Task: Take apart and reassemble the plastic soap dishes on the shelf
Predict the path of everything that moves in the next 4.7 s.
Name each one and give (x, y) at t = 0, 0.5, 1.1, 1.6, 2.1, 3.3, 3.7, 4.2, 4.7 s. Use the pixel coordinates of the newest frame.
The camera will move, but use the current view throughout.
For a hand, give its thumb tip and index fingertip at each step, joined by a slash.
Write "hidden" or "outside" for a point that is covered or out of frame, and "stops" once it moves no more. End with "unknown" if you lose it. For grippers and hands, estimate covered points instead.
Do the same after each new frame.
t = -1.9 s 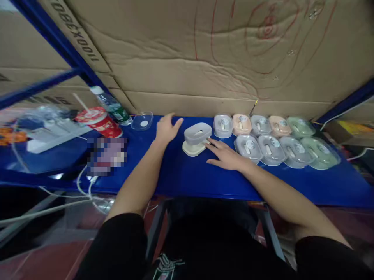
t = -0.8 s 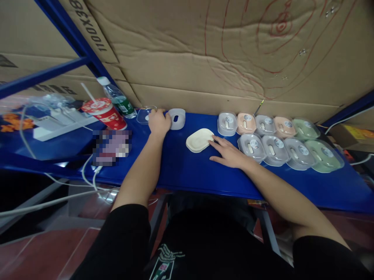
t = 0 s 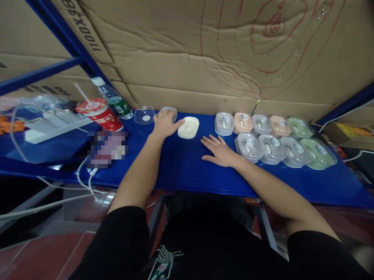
cream soap dish tray: (188, 128) (189, 120) (185, 120) stops
clear soap dish lid: (224, 121) (224, 121) (222, 123) (214, 132) (211, 133) hidden (146, 115) (139, 113) (139, 113)
grey slotted soap dish body: (224, 125) (224, 125) (221, 128) (214, 136) (211, 137) (212, 136) (212, 136) (211, 133) (213, 126)
left hand: (184, 121)/(178, 114) (191, 129)/(186, 125) (181, 116)/(174, 112) (162, 112)/(157, 117) (155, 111)/(152, 118) unknown
right hand: (201, 159)/(199, 140) (204, 158)/(202, 141) (208, 146)/(214, 124) (210, 147)/(210, 137) (211, 145)/(213, 130) (212, 142)/(215, 126) (209, 150)/(212, 134) (211, 143)/(211, 132) (213, 141)/(212, 127)

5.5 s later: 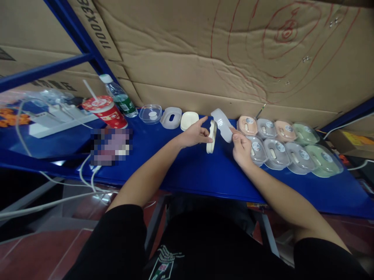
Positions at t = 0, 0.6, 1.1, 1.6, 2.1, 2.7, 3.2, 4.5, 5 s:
grey slotted soap dish body: (222, 124) (216, 131) (228, 121) (189, 100) (172, 115) stops
cream soap dish tray: (212, 137) (206, 145) (213, 143) (207, 141) (207, 141) (207, 141) (207, 141) (213, 132) (205, 113)
left hand: (212, 141)/(212, 117) (216, 137)/(216, 132) (224, 151)/(227, 133) (175, 114)/(178, 110) (171, 126)/(170, 121) (175, 122)/(168, 121) (176, 123)/(168, 122) (201, 133)/(208, 129) (191, 118)/(192, 115)
right hand: (233, 134)/(224, 130) (211, 152)/(215, 131) (227, 143)/(217, 135) (210, 157)/(208, 143) (212, 155)/(207, 147) (212, 156)/(207, 147) (213, 156)/(207, 147) (225, 139)/(222, 137) (224, 141)/(229, 125)

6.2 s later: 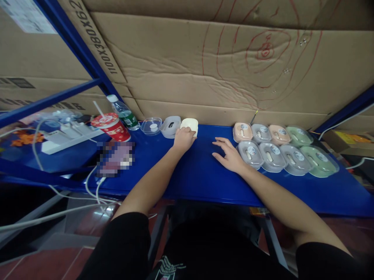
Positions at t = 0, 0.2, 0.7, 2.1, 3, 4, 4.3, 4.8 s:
clear soap dish lid: (250, 153) (250, 153) (254, 150) (134, 109) (151, 123) (144, 125) stops
grey slotted soap dish body: (250, 158) (250, 158) (256, 155) (221, 154) (221, 154) (218, 149) (217, 148) (219, 144)
left hand: (195, 138)/(195, 134) (196, 134)/(194, 129) (146, 113)/(151, 122) (139, 117)/(134, 115) (143, 122)/(135, 122) (203, 138)/(198, 125) (215, 160)/(215, 134) (212, 158)/(217, 137)
right hand: (214, 154)/(211, 143) (214, 154)/(211, 145) (222, 153)/(225, 141) (220, 149)/(225, 129) (218, 153)/(219, 136) (217, 160)/(216, 142) (216, 160)/(216, 140) (217, 157)/(219, 135)

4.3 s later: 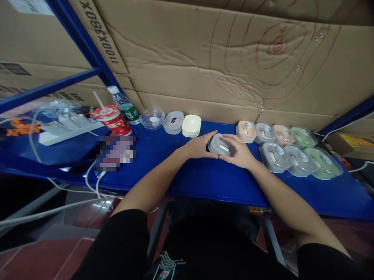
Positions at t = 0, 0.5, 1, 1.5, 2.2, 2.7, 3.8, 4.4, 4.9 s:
grey slotted soap dish body: (221, 145) (223, 142) (241, 134) (244, 137) (234, 140) (238, 133) (171, 119) stops
cream soap dish tray: hidden (217, 156) (208, 147) (175, 104) (193, 121) (191, 124) stops
clear soap dish lid: (246, 129) (246, 129) (246, 129) (246, 129) (246, 129) (246, 129) (246, 129) (247, 128) (238, 132)
pink slotted soap dish body: (246, 133) (246, 133) (246, 133) (246, 133) (246, 133) (246, 133) (246, 133) (246, 133) (237, 137)
left hand: (218, 158)/(219, 132) (215, 156)/(221, 134) (207, 135)/(207, 130) (171, 109)/(164, 108) (204, 135)/(204, 127) (223, 149)/(225, 148) (176, 125)/(171, 125) (175, 121)/(170, 123) (176, 121)/(172, 123)
right hand: (219, 158)/(219, 138) (220, 155)/(224, 133) (238, 139)/(250, 119) (249, 137)/(244, 120) (233, 145)/(241, 120) unknown

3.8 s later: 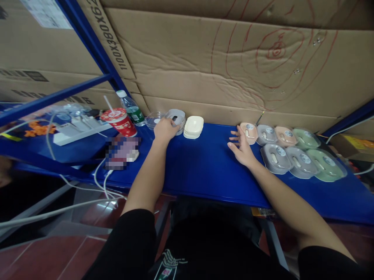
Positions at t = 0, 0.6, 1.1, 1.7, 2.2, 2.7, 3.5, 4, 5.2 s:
clear soap dish lid: (249, 131) (248, 130) (239, 133) (227, 130) (164, 104) (161, 109) (155, 120) stops
pink slotted soap dish body: (249, 135) (247, 134) (238, 138) (228, 142) (227, 142) (227, 141) (220, 137) (222, 134) (174, 115)
left hand: (179, 126)/(175, 127) (179, 123)/(174, 125) (179, 123)/(175, 125) (201, 129)/(200, 120) (158, 110)/(156, 105) unknown
right hand: (228, 144)/(237, 124) (230, 142)/(239, 126) (227, 144)/(232, 132) (229, 145)/(230, 130) (228, 145)/(233, 128) (223, 152)/(226, 139) (225, 148)/(221, 141) (236, 141)/(227, 139) (222, 164)/(220, 145)

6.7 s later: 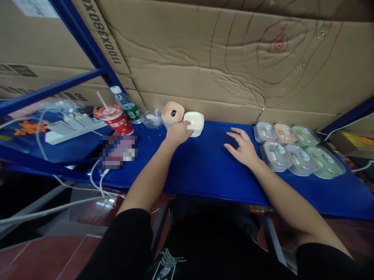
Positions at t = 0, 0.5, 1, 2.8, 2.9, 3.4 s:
clear soap dish lid: (276, 155) (276, 155) (276, 151) (152, 116) stops
grey slotted soap dish body: (276, 159) (276, 159) (278, 156) (221, 148) (221, 148) (222, 143)
left hand: (192, 130)/(190, 123) (192, 130)/(193, 125) (194, 130)/(191, 125) (139, 103)/(154, 110) (139, 105)/(145, 106) (216, 153)/(216, 132)
right hand: (225, 144)/(226, 133) (231, 147)/(237, 136) (235, 148)/(242, 135) (221, 155)/(221, 138) (221, 159)/(221, 139) (221, 154)/(224, 134)

